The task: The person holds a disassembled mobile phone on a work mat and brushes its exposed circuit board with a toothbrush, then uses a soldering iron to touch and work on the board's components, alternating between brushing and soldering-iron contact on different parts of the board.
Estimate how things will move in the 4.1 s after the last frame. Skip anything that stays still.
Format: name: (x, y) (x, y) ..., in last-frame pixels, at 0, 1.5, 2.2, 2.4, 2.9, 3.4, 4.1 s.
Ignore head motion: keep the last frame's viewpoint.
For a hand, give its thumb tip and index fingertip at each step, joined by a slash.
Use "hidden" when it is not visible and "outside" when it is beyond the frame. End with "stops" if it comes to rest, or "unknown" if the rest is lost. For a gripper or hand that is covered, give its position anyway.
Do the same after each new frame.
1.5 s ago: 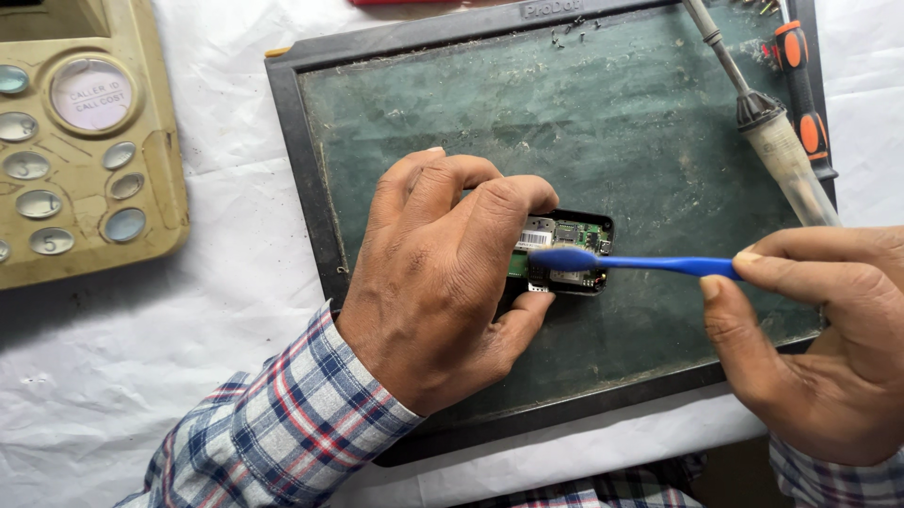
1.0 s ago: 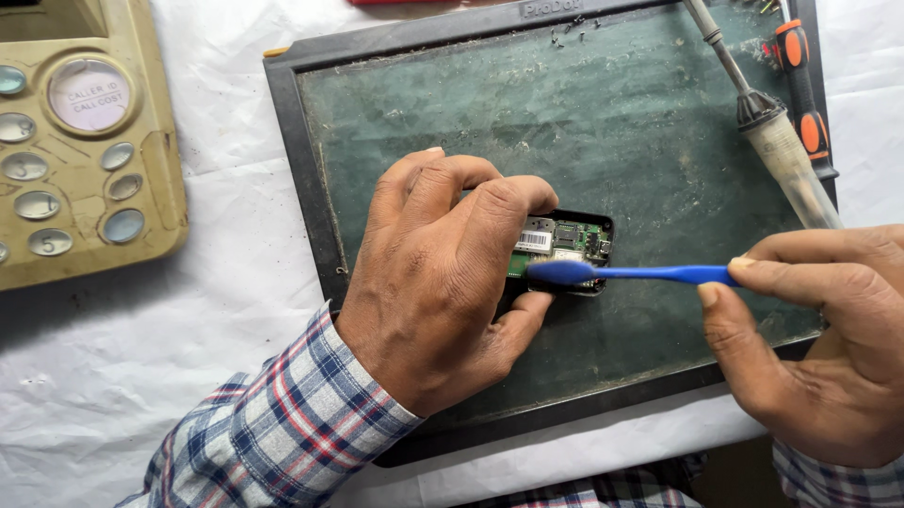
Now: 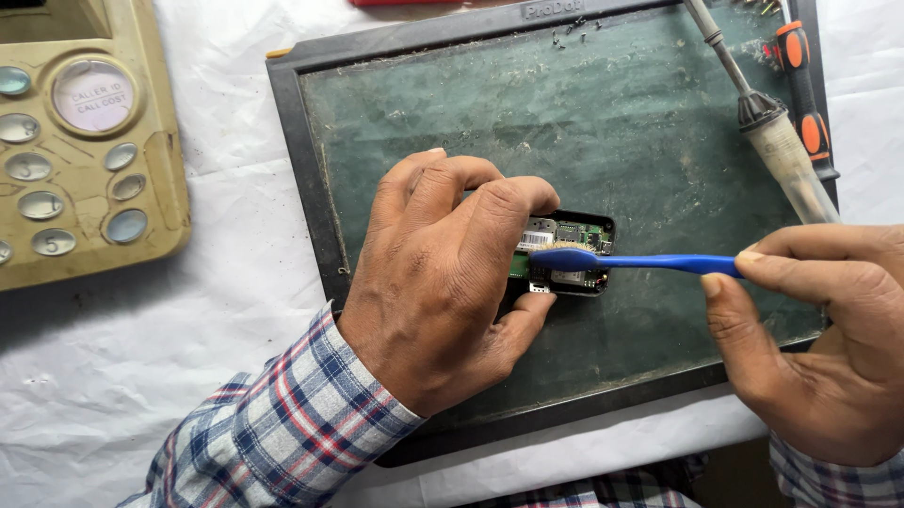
blue toothbrush: (664, 261) (665, 263) (661, 274) (659, 282) (668, 251) (729, 206) (739, 196)
disassembled black mobile phone with exposed circuit board: (540, 243) (540, 243) (540, 246) (540, 247) (540, 248) (531, 250) (582, 263)
left hand: (543, 299)/(552, 198) (543, 300)/(552, 196) (541, 301)/(552, 198) (540, 302)/(552, 198) (544, 300)/(552, 199) (549, 291)/(543, 184) (529, 243)/(500, 253)
right hand: (720, 288)/(756, 258) (720, 288)/(756, 256) (716, 294)/(750, 265) (713, 295)/(746, 275) (726, 273)/(774, 252) (749, 252)/(801, 242) (756, 255)/(804, 244)

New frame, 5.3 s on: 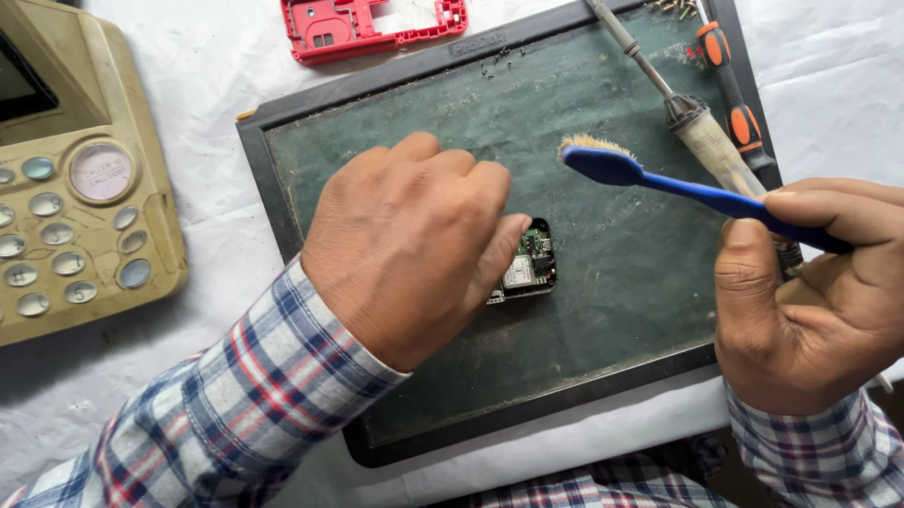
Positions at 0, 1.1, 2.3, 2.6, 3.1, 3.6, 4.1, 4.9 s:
blue toothbrush: (699, 195) (694, 198) (671, 197) (630, 225) (623, 243) (631, 235) (625, 252) (622, 251)
disassembled black mobile phone with exposed circuit board: (520, 262) (485, 270) (530, 236) (542, 239) (553, 238) stops
left hand: (514, 226)/(468, 227) (467, 196)/(442, 161) (494, 281)/(468, 169) (468, 273)/(473, 163) (483, 270)/(480, 174) stops
right hand: (745, 242)/(788, 230) (735, 238)/(783, 224) (724, 238)/(760, 221) (691, 241)/(716, 213) (682, 262)/(695, 225) (691, 258)/(702, 219) (686, 271)/(696, 229) (682, 271)/(693, 229)

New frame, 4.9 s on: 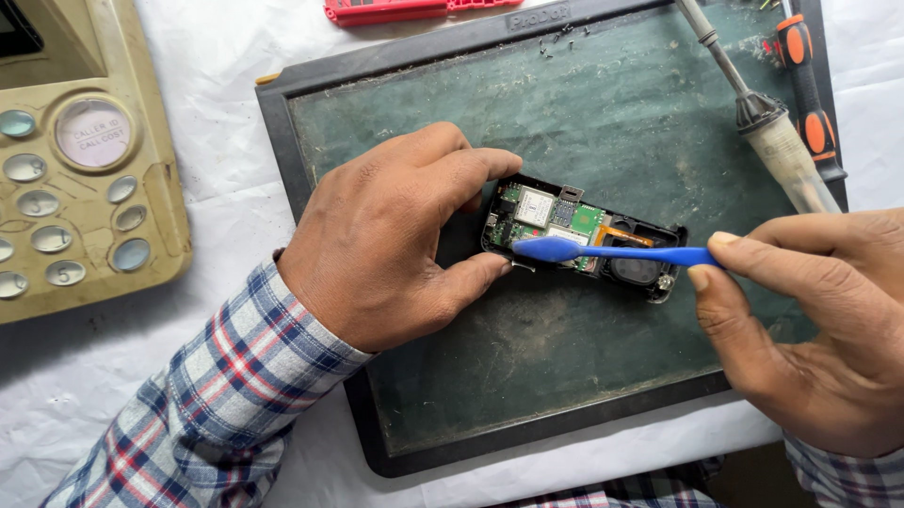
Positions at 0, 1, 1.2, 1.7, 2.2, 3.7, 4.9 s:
blue toothbrush: (647, 254) (649, 237) (646, 252) (647, 250) (658, 235) (666, 222) (667, 221)
right hand: (708, 278)/(727, 237) (707, 263)/(731, 225) (706, 269)/(725, 236) (705, 260)/(722, 229) (716, 255)/(744, 218) (727, 247)/(756, 218) (725, 248)/(757, 217)

